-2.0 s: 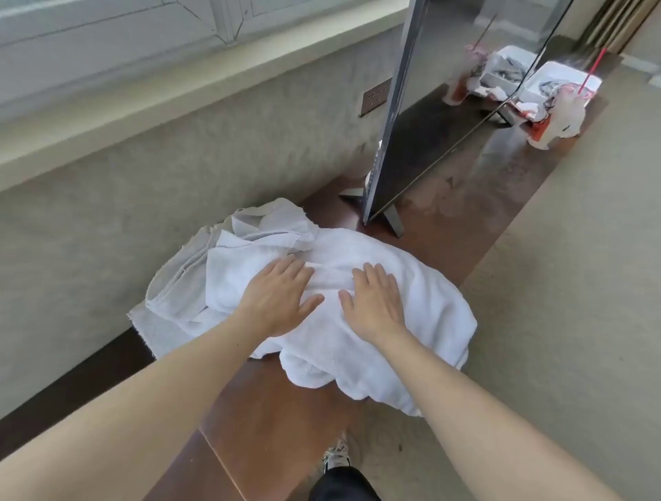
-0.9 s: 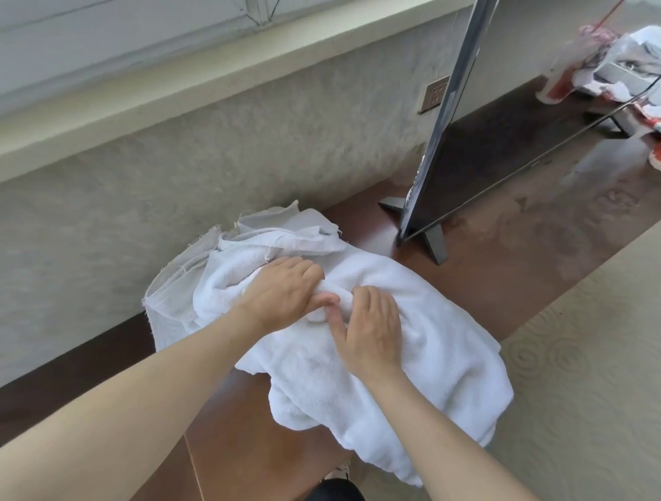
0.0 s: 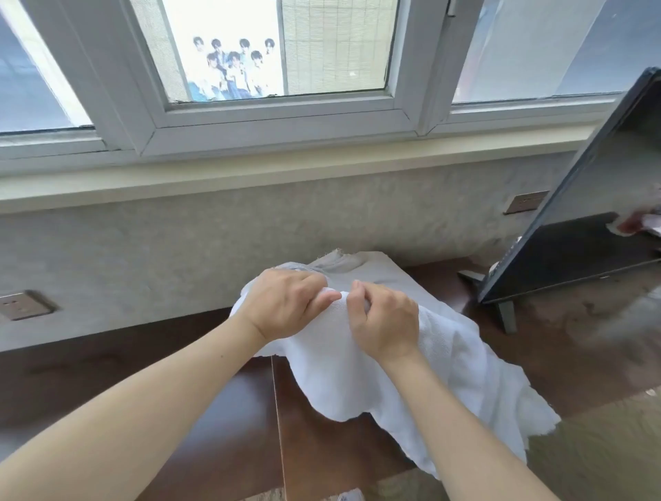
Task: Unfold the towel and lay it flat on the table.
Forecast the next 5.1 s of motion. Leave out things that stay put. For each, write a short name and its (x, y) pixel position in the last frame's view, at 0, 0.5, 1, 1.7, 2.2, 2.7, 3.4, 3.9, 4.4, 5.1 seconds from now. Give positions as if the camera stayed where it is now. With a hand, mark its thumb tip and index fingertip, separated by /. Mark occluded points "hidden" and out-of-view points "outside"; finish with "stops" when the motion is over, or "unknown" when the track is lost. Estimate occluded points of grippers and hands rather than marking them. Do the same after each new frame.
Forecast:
white embroidered towel: (341, 341) outside outside outside outside outside outside outside outside outside
left hand: (336, 280)/(303, 297) outside/(32, 429) outside outside outside outside outside outside outside outside
right hand: (359, 284)/(370, 314) (62, 412)/(101, 436) outside outside outside outside outside outside outside outside

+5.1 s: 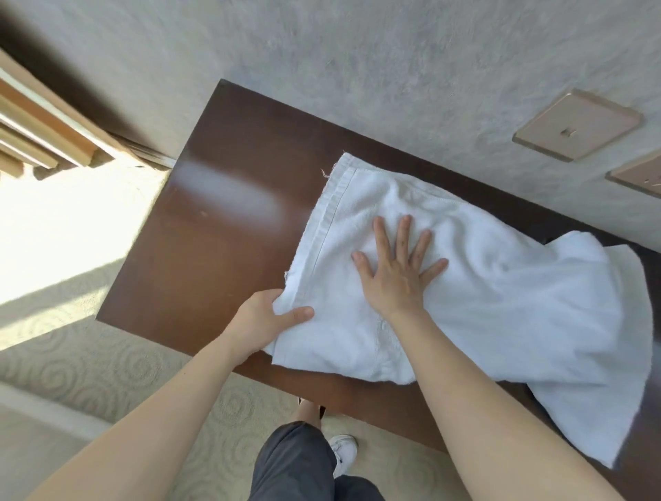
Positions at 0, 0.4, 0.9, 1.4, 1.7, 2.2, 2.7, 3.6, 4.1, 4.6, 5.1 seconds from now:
white embroidered towel: (454, 289) (465, 314) (466, 315) (467, 314) (466, 313) (461, 319) (459, 311) (472, 308) (470, 315) (470, 316) (482, 320)
left hand: (314, 308)/(301, 310) (304, 336)/(276, 301) (295, 361)/(279, 352) (297, 357)/(280, 347) (290, 357)/(279, 361) (265, 343)/(256, 356) (365, 346)/(378, 321) (480, 330)/(496, 301) (482, 329)/(497, 296) (482, 357)/(501, 313) (545, 399)/(561, 352)
right hand: (359, 250)/(382, 217) (341, 311)/(360, 272) (350, 352)/(364, 310) (350, 349)/(363, 309) (349, 346)/(364, 307) (346, 344)/(370, 301) (402, 343)/(415, 309) (499, 373)/(487, 366) (503, 376)/(478, 357) (551, 413)/(522, 401) (648, 432)/(608, 416)

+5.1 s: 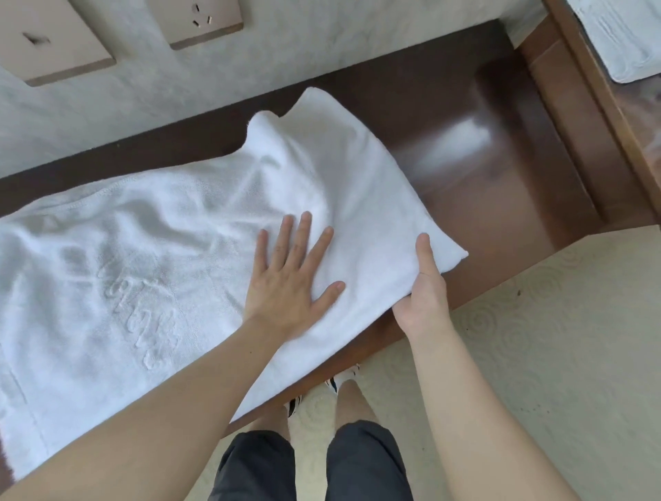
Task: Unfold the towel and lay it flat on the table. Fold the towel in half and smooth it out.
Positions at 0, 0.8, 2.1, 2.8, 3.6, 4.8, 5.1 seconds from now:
white embroidered towel: (217, 274) (253, 251) (257, 257) (254, 261) (248, 267) (239, 272) (239, 272)
left hand: (337, 280)/(321, 229) (397, 225)/(384, 180) (336, 196)/(316, 158) (307, 186)/(279, 149) (322, 213)/(291, 173) (297, 182)/(265, 143) (296, 185)/(265, 145)
right hand: (414, 236)/(399, 241) (456, 218)/(456, 215) (403, 104)/(400, 85) (319, 137)/(314, 115) (315, 123)/(319, 117) (302, 162)/(304, 119) (320, 139)/(327, 100)

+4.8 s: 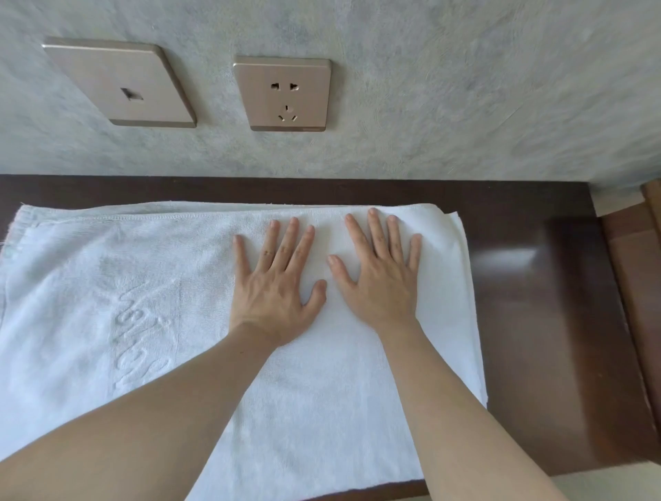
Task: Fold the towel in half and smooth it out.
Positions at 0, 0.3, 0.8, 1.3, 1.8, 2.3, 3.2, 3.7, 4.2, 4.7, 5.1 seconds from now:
left hand: (322, 276)/(307, 227) (321, 278)/(306, 228) (321, 279)/(307, 228) (324, 280)/(306, 228) (324, 281)/(308, 228) (323, 283)/(308, 230) (309, 403)/(302, 344) (307, 402)/(302, 345) (244, 376)/(257, 339) (180, 318)/(178, 274) (128, 273)/(103, 229)
right hand: (336, 258)/(354, 217) (363, 241)/(385, 207) (393, 239)/(436, 211) (334, 286)/(357, 251) (392, 312)/(419, 280) (349, 334)/(377, 297) (361, 378)/(381, 337) (422, 400)/(439, 360) (263, 350)/(282, 305) (203, 299)/(221, 256) (200, 303)/(221, 257)

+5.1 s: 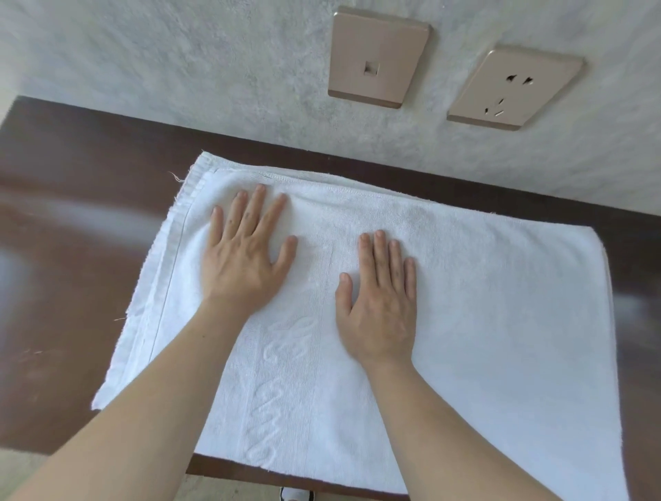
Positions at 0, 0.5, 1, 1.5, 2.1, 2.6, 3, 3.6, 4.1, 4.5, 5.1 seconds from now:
left hand: (291, 233)/(275, 189) (281, 199)/(257, 157) (284, 188)/(273, 151) (261, 199)/(236, 170) (236, 208)/(216, 194) (227, 161)/(187, 124) (288, 229)/(281, 185) (309, 318)/(301, 267) (282, 356)/(267, 295) (304, 377)/(294, 320) (212, 363)/(189, 308)
right hand: (349, 275)/(372, 236) (349, 274)/(371, 238) (352, 274)/(371, 238) (354, 273)/(372, 238) (353, 273)/(371, 238) (354, 274)/(372, 239) (353, 274)/(369, 238) (353, 274)/(372, 237) (352, 274)/(374, 236) (338, 342)/(362, 301) (332, 357)/(359, 314)

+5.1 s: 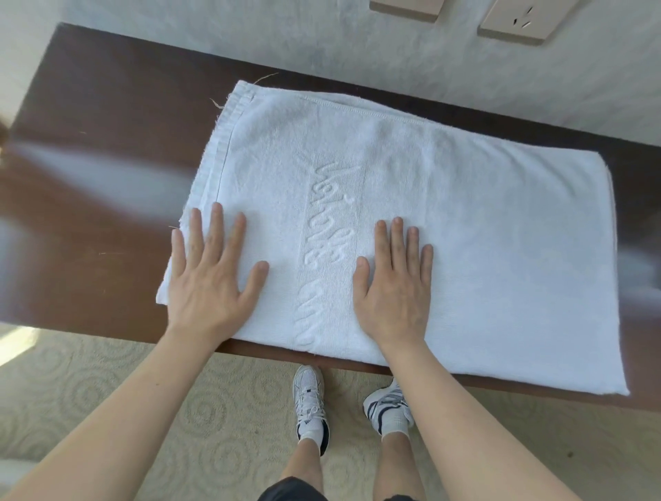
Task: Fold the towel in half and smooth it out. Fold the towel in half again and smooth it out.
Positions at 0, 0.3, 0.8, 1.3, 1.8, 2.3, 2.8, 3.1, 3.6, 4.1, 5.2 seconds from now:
white embroidered towel: (398, 238) (398, 238) (398, 238) (398, 238) (398, 238) (400, 234) (389, 241) (374, 245) (355, 227) (322, 235) (315, 217)
left hand: (260, 260)/(236, 214) (348, 269)/(343, 223) (283, 246)/(266, 203) (508, 268)/(493, 215) (609, 212)/(593, 166) (613, 209)/(604, 170) (551, 189)/(551, 171) (493, 151)/(478, 146) (325, 39)/(332, 40) (242, 82)/(247, 87) (195, 236)/(179, 250)
right hand: (366, 259)/(389, 224) (375, 259)/(388, 225) (410, 265)/(421, 236) (575, 315)/(595, 289) (570, 317)/(591, 292) (570, 315)/(578, 293) (603, 287)/(610, 309) (551, 267)/(534, 287) (292, 184)/(329, 225) (196, 187)/(229, 211) (257, 279)/(268, 230)

